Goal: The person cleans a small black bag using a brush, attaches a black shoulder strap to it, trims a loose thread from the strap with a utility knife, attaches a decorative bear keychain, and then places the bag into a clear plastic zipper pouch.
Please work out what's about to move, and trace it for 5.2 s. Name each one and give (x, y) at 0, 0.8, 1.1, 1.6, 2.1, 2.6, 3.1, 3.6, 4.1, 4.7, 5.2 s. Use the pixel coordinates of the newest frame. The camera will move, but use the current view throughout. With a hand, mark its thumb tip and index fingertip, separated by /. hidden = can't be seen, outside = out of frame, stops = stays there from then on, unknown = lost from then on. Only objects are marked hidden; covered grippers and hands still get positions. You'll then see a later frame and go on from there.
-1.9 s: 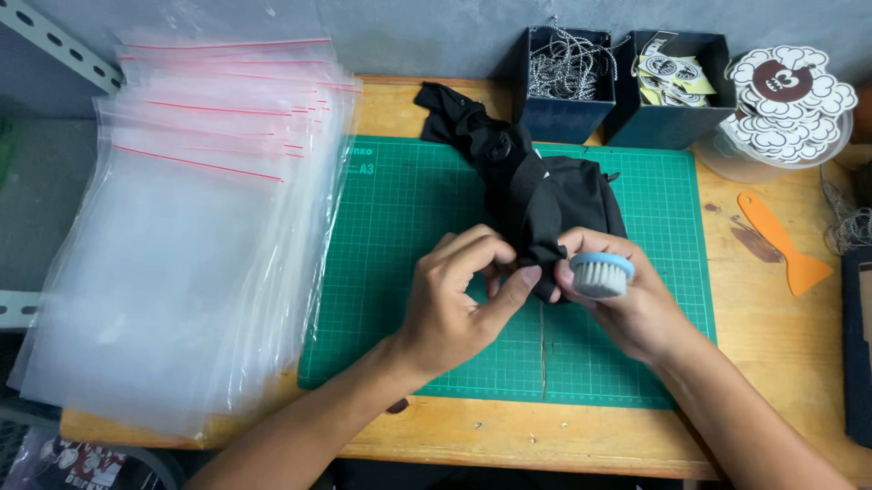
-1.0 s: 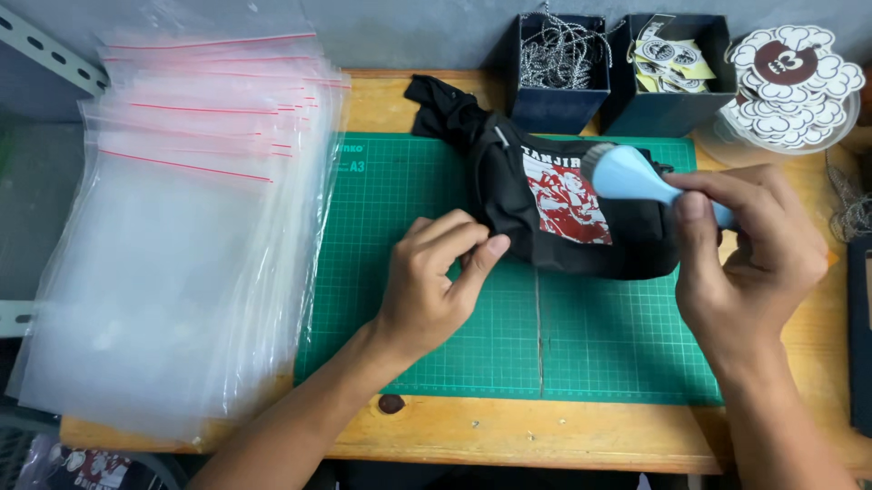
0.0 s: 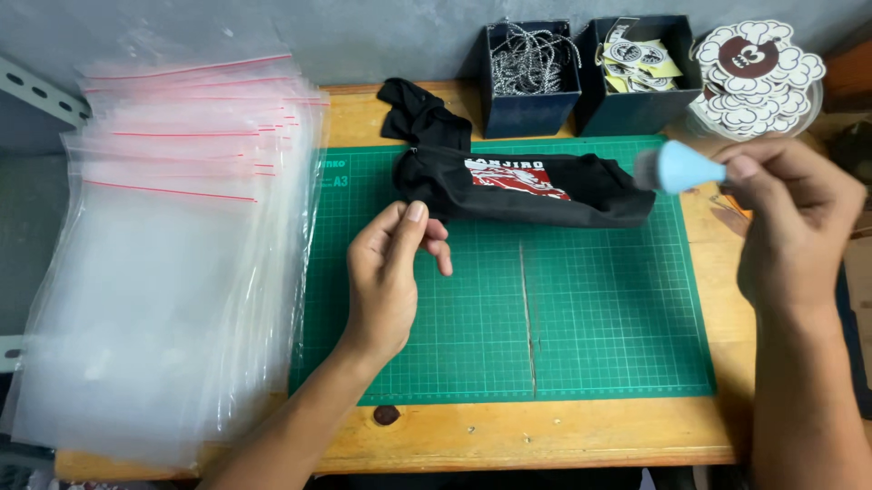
small black printed bag: (525, 189) (556, 148) (560, 150) (542, 231) (551, 273) (535, 258) (524, 241) (537, 225) (553, 236) (570, 225) (550, 249)
light blue brush: (692, 169) (646, 277) (712, 239) (674, 139) (542, 255) (603, 325) (572, 267) (643, 191) (628, 142) (519, 288) (572, 198)
left hand: (417, 207)/(433, 242) (507, 279)/(484, 231) (439, 209)/(432, 185) (451, 224)/(448, 213) (464, 243)/(459, 229) (449, 225)/(448, 217) (435, 214)/(435, 202) (438, 211)/(438, 198) (460, 224)/(466, 205) (496, 267)/(487, 210) (475, 247)/(476, 201)
right hand: (737, 162)/(725, 164) (624, 215)/(633, 204) (630, 195)/(663, 221) (694, 168)/(721, 148) (570, 258)/(554, 246) (598, 298)/(614, 316) (585, 253)/(590, 259) (674, 177)/(679, 190) (664, 151)/(647, 145) (530, 280)/(525, 286) (618, 210)/(591, 210)

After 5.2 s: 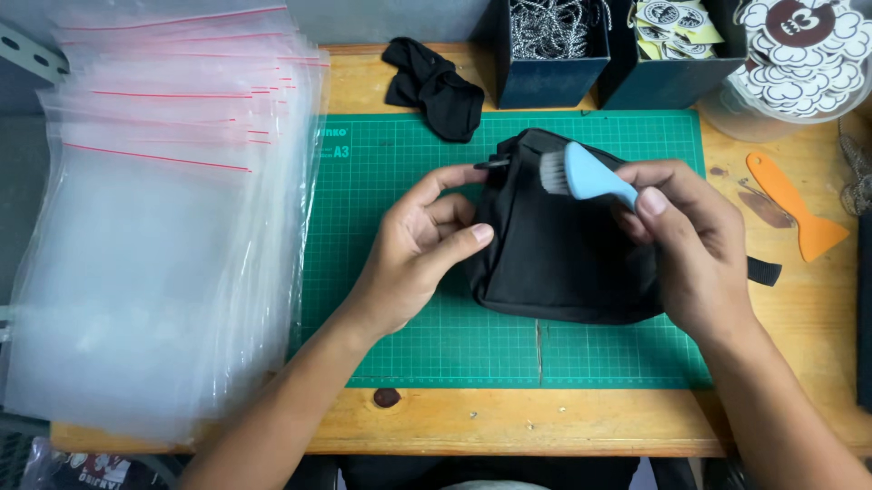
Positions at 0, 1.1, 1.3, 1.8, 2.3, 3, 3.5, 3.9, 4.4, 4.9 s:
small black printed bag: (570, 234) (557, 244) (551, 240) (502, 209) (497, 214) (595, 241) (595, 267) (536, 243) (550, 255) (542, 259)
light blue brush: (595, 178) (661, 156) (690, 142) (665, 139) (669, 130) (723, 214) (841, 137) (642, 146) (663, 153) (666, 134)
left hand: (488, 229)/(490, 179) (460, 234)/(471, 182) (451, 228)/(465, 178) (385, 216)/(399, 150) (388, 205)/(403, 145) (609, 444)/(660, 337) (483, 238)/(486, 177) (422, 185)/(429, 206) (489, 255)/(470, 230) (492, 261)/(471, 234)
right hand: (647, 194)/(615, 193) (680, 159)/(682, 159) (720, 150)/(716, 147) (707, 147)/(698, 153) (660, 165)/(649, 149) (745, 286)/(642, 183) (742, 236)/(715, 199) (647, 176)/(632, 161) (664, 157)/(678, 121) (612, 161)/(605, 131)

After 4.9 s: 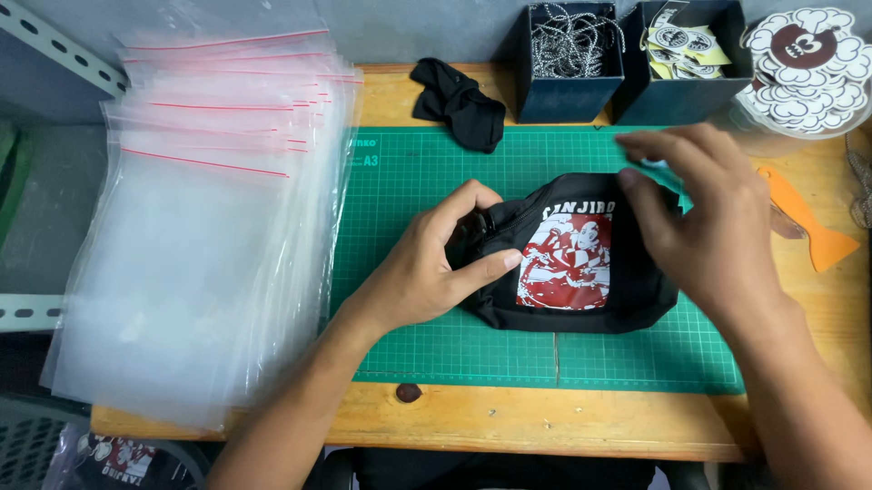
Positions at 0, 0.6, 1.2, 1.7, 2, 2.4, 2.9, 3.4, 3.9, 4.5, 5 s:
small black printed bag: (565, 255) (577, 255) (583, 266) (557, 282) (553, 282) (572, 277) (560, 252) (546, 307) (547, 350) (531, 313) (526, 316)
light blue brush: (680, 145) (684, 123) (682, 156) (691, 157) stops
black shoulder strap: hidden hidden hidden hidden hidden hidden hidden hidden hidden (689, 169) (752, 155)
left hand: (518, 256)/(498, 232) (520, 244)/(510, 233) (524, 248)/(519, 237) (542, 265)/(523, 236) (541, 273)/(529, 233) (546, 279)/(532, 240) (472, 197)/(473, 181) (476, 213)/(498, 219) (525, 243)/(527, 250) (497, 208)/(476, 232) (483, 213)/(459, 224)
right hand: (629, 168)/(623, 141) (724, 144)/(718, 159) (725, 159)/(723, 173) (543, 241)/(547, 210) (525, 247)/(543, 240) (614, 204)/(622, 211) (691, 193)/(693, 206) (590, 248)/(577, 247) (530, 330)/(504, 303) (719, 149)/(708, 132) (830, 113)/(864, 104)

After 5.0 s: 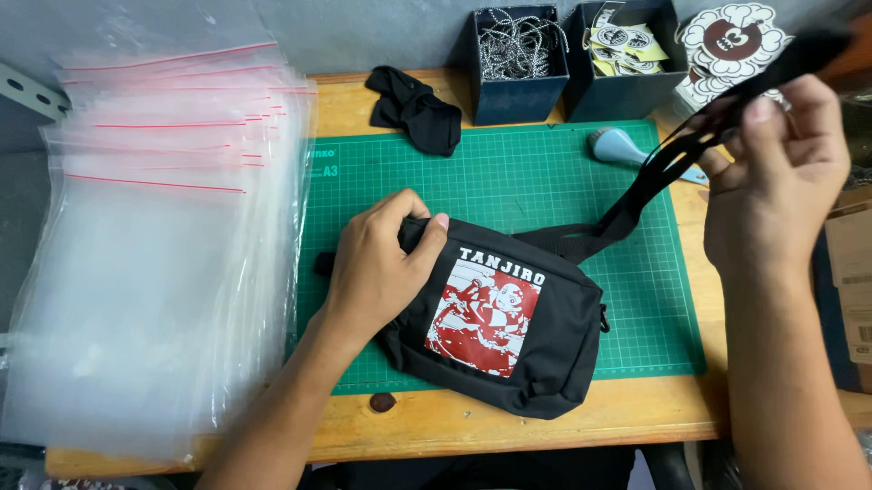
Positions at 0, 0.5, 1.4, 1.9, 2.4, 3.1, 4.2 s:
small black printed bag: (488, 317) (474, 313) (468, 309) stops
black shoulder strap: (688, 147) (552, 173) (526, 227) (508, 188) (490, 151) (486, 142) (454, 171)
left hand: (439, 219)/(416, 231) (431, 206)/(404, 231) (458, 207)/(463, 182) (303, 144)/(315, 139) (182, 124)/(193, 107) (284, 183)/(290, 133) (436, 176)/(420, 191)
right hand: (752, 105)/(781, 95) (536, 231)/(527, 210) (551, 263)/(539, 231) (559, 245)/(565, 211) (636, 192)/(636, 202) (661, 165)/(647, 125) (616, 202)/(603, 181)

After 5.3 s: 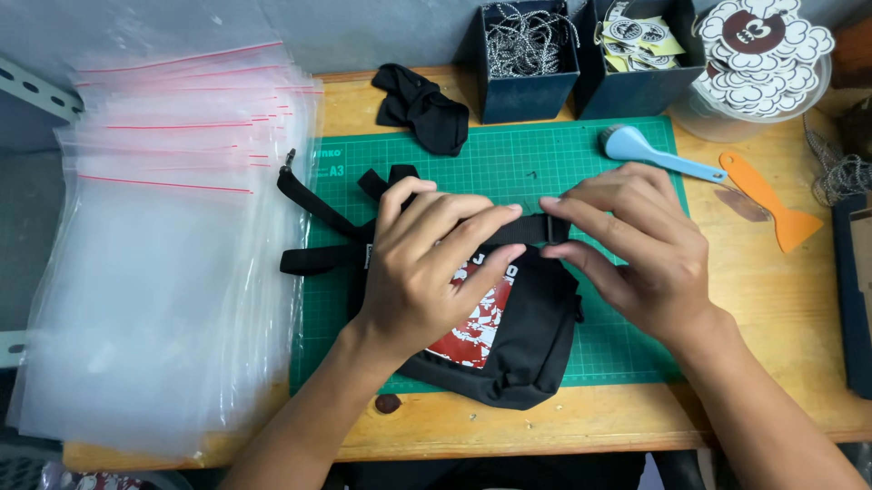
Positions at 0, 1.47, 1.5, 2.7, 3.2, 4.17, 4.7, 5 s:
black shoulder strap: (490, 227) (480, 228) (484, 226) (590, 223) (669, 186) (488, 168) (479, 169) (480, 173)
red utility knife: hidden hidden hidden outside outside (627, 156) (649, 137) (618, 185)
left hand: (520, 239)/(514, 212) (547, 253)/(531, 252) (551, 252)/(534, 251) (690, 256)/(673, 247) (793, 237)/(775, 223) (560, 194)/(557, 178) (535, 176)/(529, 170) (527, 169)/(524, 169)
right hand: (546, 247)/(548, 204) (551, 269)/(599, 242) (555, 269)/(601, 240) outside outside (666, 191)/(612, 129) (681, 153)/(667, 161) (604, 208)/(630, 179)

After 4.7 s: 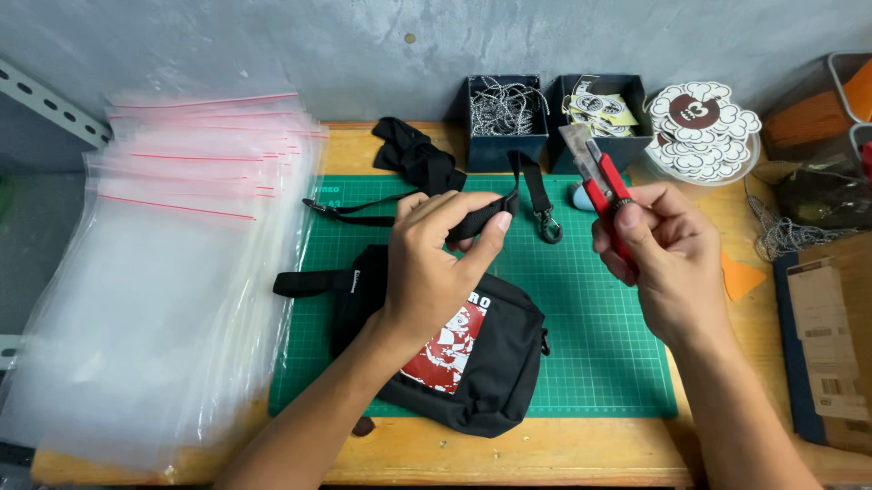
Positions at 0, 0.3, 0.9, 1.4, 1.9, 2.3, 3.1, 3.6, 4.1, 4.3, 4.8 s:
black shoulder strap: (456, 207) (457, 211) (461, 207) (487, 227) (491, 235) (485, 233) (483, 223) (479, 216) (487, 218) (490, 216) (520, 227)
red utility knife: (602, 191) (579, 230) (562, 223) (662, 170) (607, 252) (603, 251) (586, 252) (597, 203) (613, 191) (623, 205) outside
left hand: (503, 216)/(499, 210) (498, 210)/(495, 210) (504, 211)/(503, 208) (524, 228)/(522, 215) (539, 249)/(538, 245) (535, 245)/(539, 247) (544, 249)/(543, 261) (538, 243)/(539, 250) (551, 246)/(550, 244) (554, 248)/(550, 243) (563, 267)/(565, 267)
right hand: (627, 205)/(619, 212) (567, 249)/(590, 226) (568, 239)/(561, 199) (673, 193)/(653, 156) (558, 259)/(560, 228) (554, 261)/(556, 228) (548, 260)/(547, 226) (588, 235)/(570, 204) (619, 208)/(590, 196) (621, 219)/(602, 181) (862, 200)/outside

